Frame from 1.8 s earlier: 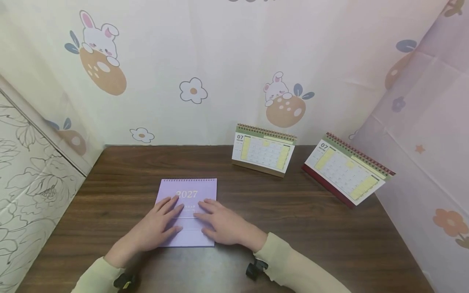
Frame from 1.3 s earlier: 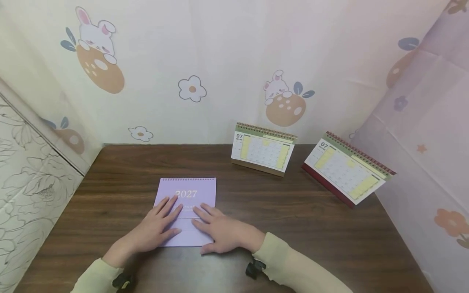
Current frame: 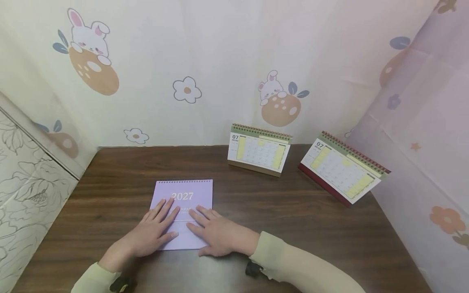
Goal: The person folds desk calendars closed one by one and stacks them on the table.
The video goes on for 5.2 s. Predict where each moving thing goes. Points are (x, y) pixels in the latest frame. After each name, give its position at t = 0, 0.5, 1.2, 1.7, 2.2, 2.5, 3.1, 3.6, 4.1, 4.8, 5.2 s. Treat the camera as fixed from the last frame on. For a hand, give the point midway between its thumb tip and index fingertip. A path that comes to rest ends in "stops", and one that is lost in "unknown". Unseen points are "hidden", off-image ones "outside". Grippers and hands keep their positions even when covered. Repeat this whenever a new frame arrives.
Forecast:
purple 2027 desk calendar: (181, 213) (181, 214) (181, 215) (180, 216) (175, 215) (171, 215) (167, 214) (162, 215) (158, 215) (146, 215) (140, 215)
right hand: (197, 241) (204, 235) (219, 221) (217, 219) (209, 219) (206, 219) (202, 218) (196, 220) (201, 222) (218, 221) (238, 217)

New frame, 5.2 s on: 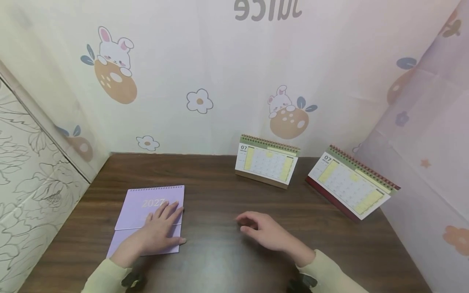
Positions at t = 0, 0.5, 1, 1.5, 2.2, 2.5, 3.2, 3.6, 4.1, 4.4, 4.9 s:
purple 2027 desk calendar: (149, 220) (142, 220) (137, 219) (135, 219) (131, 220) stops
left hand: (190, 224) (182, 225) (176, 225) unknown
right hand: (245, 226) (260, 218) (274, 210) (281, 208) (290, 203) (296, 197) (305, 187) (305, 182) (306, 177) (307, 175) (306, 165)

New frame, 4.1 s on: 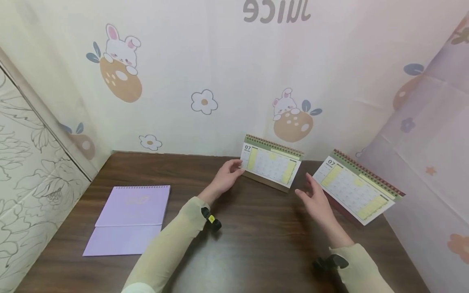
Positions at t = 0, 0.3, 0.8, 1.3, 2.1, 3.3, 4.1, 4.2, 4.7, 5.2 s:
white desk calendar with tan base: (270, 164) (270, 164) (270, 164) (271, 164) (270, 164) (255, 176) (238, 187) (235, 188) (220, 195) (210, 200)
left hand: (249, 165) (243, 154) (250, 142) (254, 140) (256, 140) (238, 151) (219, 162) (217, 163) (200, 170) (189, 172)
right hand: (310, 180) (310, 178) (310, 168) (310, 162) (309, 161) (293, 173) (274, 185) (272, 187) (258, 196) (248, 205)

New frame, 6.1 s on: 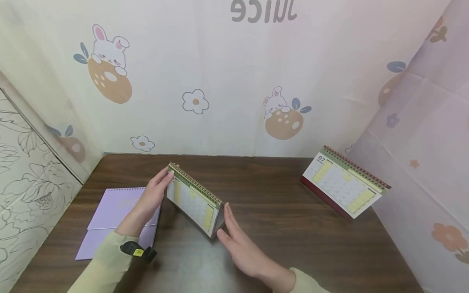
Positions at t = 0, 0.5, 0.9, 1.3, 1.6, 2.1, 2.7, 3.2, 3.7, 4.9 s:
left hand: (178, 169) (179, 165) (181, 162) (182, 162) (183, 163) (181, 166) (181, 164) (180, 162) (176, 158) (171, 152)
right hand: (229, 216) (225, 220) (223, 220) (224, 219) (229, 218) (231, 217) (235, 213) (235, 208) (241, 197) (243, 176)

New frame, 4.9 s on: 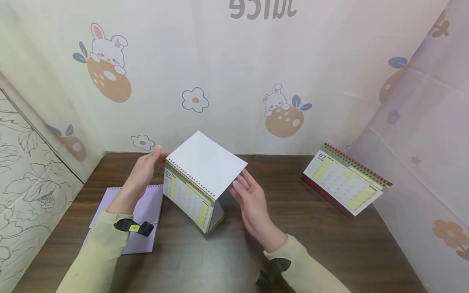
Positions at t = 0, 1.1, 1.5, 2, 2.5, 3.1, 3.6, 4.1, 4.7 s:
white desk calendar with tan base: (193, 194) (193, 192) (192, 192) (191, 195) (190, 198) (187, 198) (183, 199) (181, 201) (182, 204)
left hand: (171, 151) (168, 151) (166, 152) (161, 152) (157, 154) (152, 161) (148, 163) (146, 166) (150, 168)
right hand: (243, 175) (237, 168) (230, 173) (221, 184) (215, 192) (212, 199) (212, 204) (213, 206) (213, 209)

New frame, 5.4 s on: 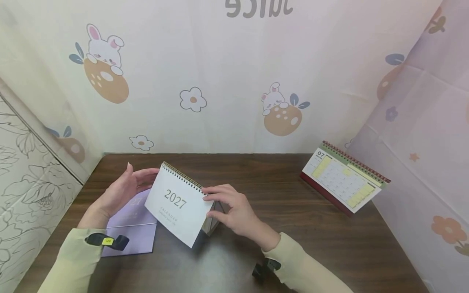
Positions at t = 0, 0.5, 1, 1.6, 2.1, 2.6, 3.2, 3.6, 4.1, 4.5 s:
white desk calendar with tan base: (182, 203) (186, 202) (188, 200) (188, 199) (188, 199) (188, 199) (189, 199) (190, 199) stops
left hand: (151, 168) (154, 168) (156, 168) (165, 176) (167, 181) (170, 185) (171, 185) (171, 183) (172, 182) (170, 177)
right hand: (211, 209) (212, 210) (214, 208) (215, 204) (218, 203) (223, 202) (222, 203) (225, 203) (225, 200) (226, 199)

